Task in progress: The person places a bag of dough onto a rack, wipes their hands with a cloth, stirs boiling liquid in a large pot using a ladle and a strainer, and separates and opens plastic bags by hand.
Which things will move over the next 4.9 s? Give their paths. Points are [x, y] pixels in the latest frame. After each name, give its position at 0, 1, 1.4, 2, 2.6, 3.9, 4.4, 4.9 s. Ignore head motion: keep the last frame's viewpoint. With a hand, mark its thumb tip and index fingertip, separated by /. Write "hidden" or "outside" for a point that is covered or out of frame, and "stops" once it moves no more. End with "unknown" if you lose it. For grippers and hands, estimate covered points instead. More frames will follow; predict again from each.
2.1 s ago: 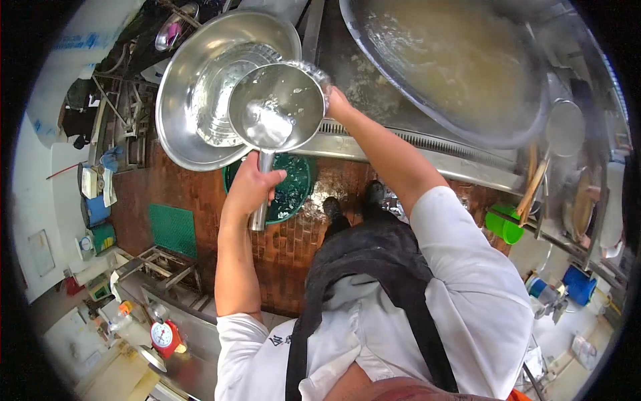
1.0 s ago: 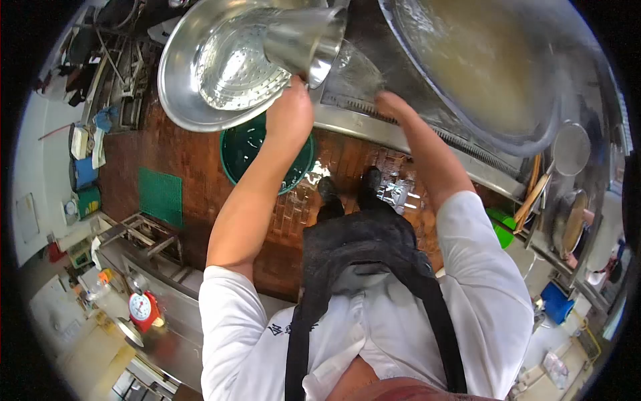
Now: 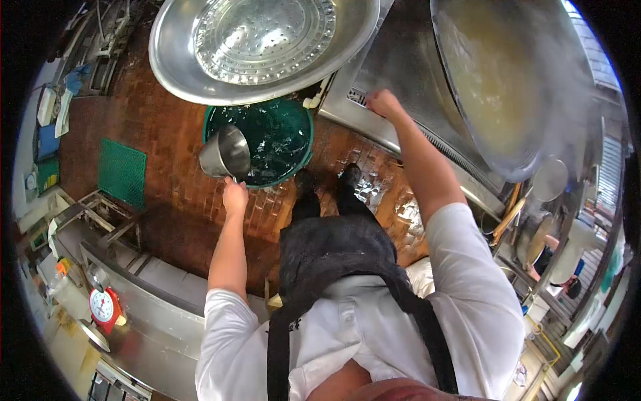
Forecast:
steel water dipper with handle: [225, 153] [283, 163] [458, 136] [555, 100] [265, 121] [303, 169] [531, 172] [585, 119]
left hand: [241, 182]/[231, 180] [294, 229]/[284, 222] [430, 215]/[423, 199] [532, 137]/[531, 122] [305, 188]/[288, 183] [305, 225]/[296, 218] [495, 205]/[496, 193] [560, 138]/[559, 123]
right hand: [369, 102]/[367, 103] [375, 125]/[378, 117] [489, 190]/[491, 188] [487, 172]/[492, 162] [448, 179]/[462, 168] [398, 163]/[414, 141] [458, 259]/[466, 251] [456, 273]/[465, 267]

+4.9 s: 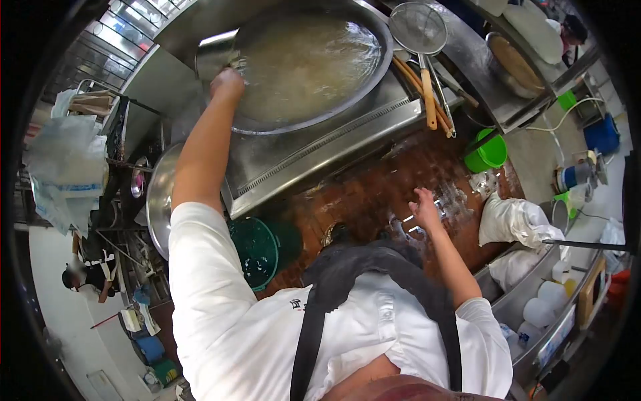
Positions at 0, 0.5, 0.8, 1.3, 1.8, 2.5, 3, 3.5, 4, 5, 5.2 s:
steel water dipper with handle: [218, 55] [213, 144] [238, 172] hidden hidden hidden hidden hidden hidden [236, 169] [236, 169]
blue-printed pack of plastic bags: hidden [556, 339] [556, 339] [556, 339] [556, 339] [558, 344] [553, 336] [553, 337] [560, 337] [388, 400] [343, 397]
left hand: [236, 81]/[233, 78] [233, 175]/[228, 171] [249, 196]/[243, 193] [427, 177]/[434, 161] [543, 328]/[549, 328] [559, 343]/[559, 341] [553, 341]/[561, 340] [551, 342]/[559, 340] [563, 335]/[566, 337] [404, 392]/[403, 392] [364, 391]/[362, 390]
right hand: [412, 204]/[417, 190] [360, 204]/[365, 189] [377, 212]/[384, 197] [461, 267]/[468, 259] [506, 337]/[510, 333] [531, 345]/[525, 347] [552, 338]/[546, 333] [551, 343]/[550, 334] [550, 343]/[548, 338] [397, 400]/[385, 399] outside

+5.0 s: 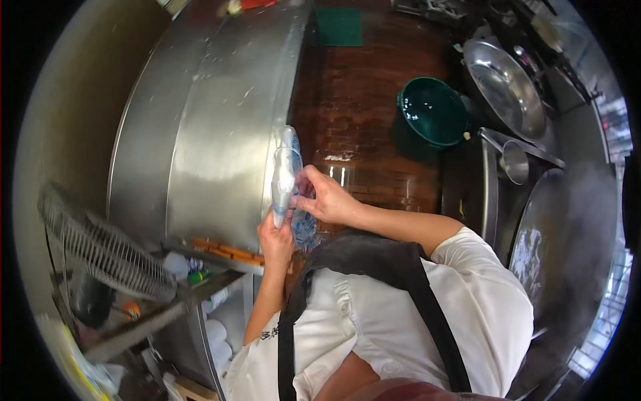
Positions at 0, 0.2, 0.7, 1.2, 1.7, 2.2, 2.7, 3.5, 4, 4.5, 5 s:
blue-printed pack of plastic bags: [288, 185] [324, 140] [328, 65] outside outside outside outside outside outside outside outside
thin white plastic tie strip: hidden hidden [350, 50] [360, 11] outside outside hidden hidden hidden hidden hidden
left hand: [289, 209]/[285, 206] [312, 161]/[310, 158] [311, 67]/[317, 63] outside outside outside outside outside outside outside outside
right hand: [293, 201]/[299, 185] [350, 101]/[349, 107] [348, 31]/[346, 35] [367, 10]/[363, 10] outside outside [469, 27]/[469, 30] [459, 44]/[457, 45] outside outside outside

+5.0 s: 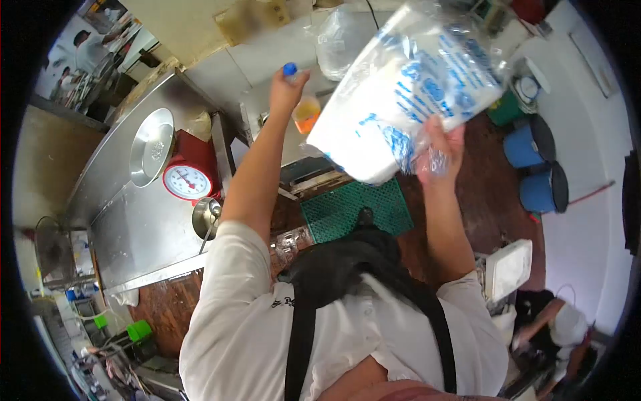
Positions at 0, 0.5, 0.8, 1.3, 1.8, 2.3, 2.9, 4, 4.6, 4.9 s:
blue-printed pack of plastic bags: [406, 95] [325, 123] [325, 123] [325, 123] [325, 123] [325, 121] [307, 92] [304, 87] stops
orange soda bottle with blue cap: [302, 102] [228, 82] [275, 63] stops
left hand: [307, 74]/[291, 70] [205, 55]/[203, 55] [276, 36]/[265, 37] [263, 131]/[261, 135] [309, 241]/[307, 244] [302, 218]/[298, 218] [299, 103]/[297, 102] [298, 95]/[302, 99] [307, 107]/[297, 101] [305, 102]/[302, 99]
right hand: [433, 118]/[443, 98] [346, 158]/[343, 154] [343, 129]/[341, 124] [343, 124]/[343, 123] [396, 151]/[387, 146] [361, 105]/[365, 101] [316, 83]/[312, 67] [318, 79]/[315, 73] [300, 54]/[302, 47] [307, 42]/[302, 32]

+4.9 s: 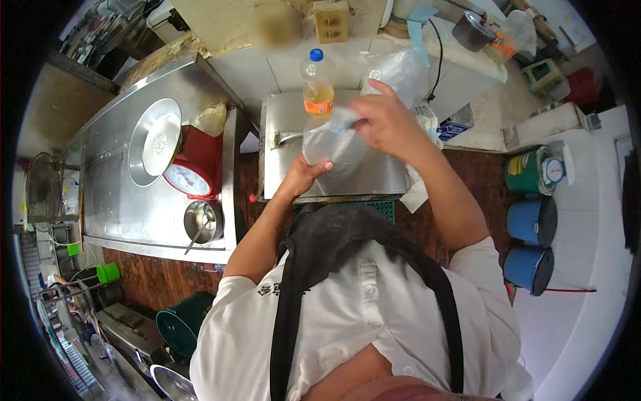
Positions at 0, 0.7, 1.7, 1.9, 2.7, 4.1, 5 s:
blue-printed pack of plastic bags: [330, 152] [302, 162] [246, 137] [236, 116] [324, 101] stops
orange soda bottle with blue cap: [317, 85] [317, 85] [311, 92] [328, 102] [345, 126] hidden hidden
loose translucent plastic bags: [343, 120] [437, 108] [323, 106] [337, 104] [379, 143] [359, 196] [341, 164]
left hand: [331, 163]/[329, 153] [322, 171]/[331, 155] [237, 148]/[238, 144] [232, 128]/[235, 125] [313, 150]/[312, 128] [335, 180]/[338, 151] [282, 164]/[272, 149]
right hand: [359, 117]/[358, 102] [490, 93]/[498, 92] [307, 54]/[316, 42] [326, 75]/[334, 65] [371, 126]/[386, 110] [368, 163]/[362, 133] [384, 152]/[377, 146]

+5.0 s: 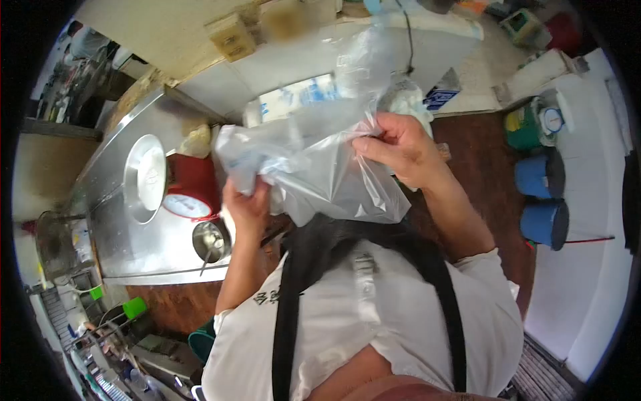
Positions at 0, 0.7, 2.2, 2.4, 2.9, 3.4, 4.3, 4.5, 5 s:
loose translucent plastic bags: [316, 165] [315, 151] [423, 131] [414, 110] [397, 109] [385, 114] [343, 109] [348, 117] [318, 143]
left hand: [262, 176]/[249, 164] [274, 175]/[260, 164] [304, 131]/[305, 128] [306, 132]/[303, 130] [299, 140]/[297, 142] [309, 143]/[310, 143] [291, 152]/[288, 147] [289, 162]/[288, 160] [265, 168]/[267, 166]
right hand: [353, 146]/[345, 140] [375, 105]/[371, 112] [327, 129]/[320, 116] [324, 127]/[317, 119] [325, 144]/[317, 133] [333, 144]/[324, 127] [393, 93]/[379, 89] [431, 64]/[409, 67] [387, 88]/[385, 82]

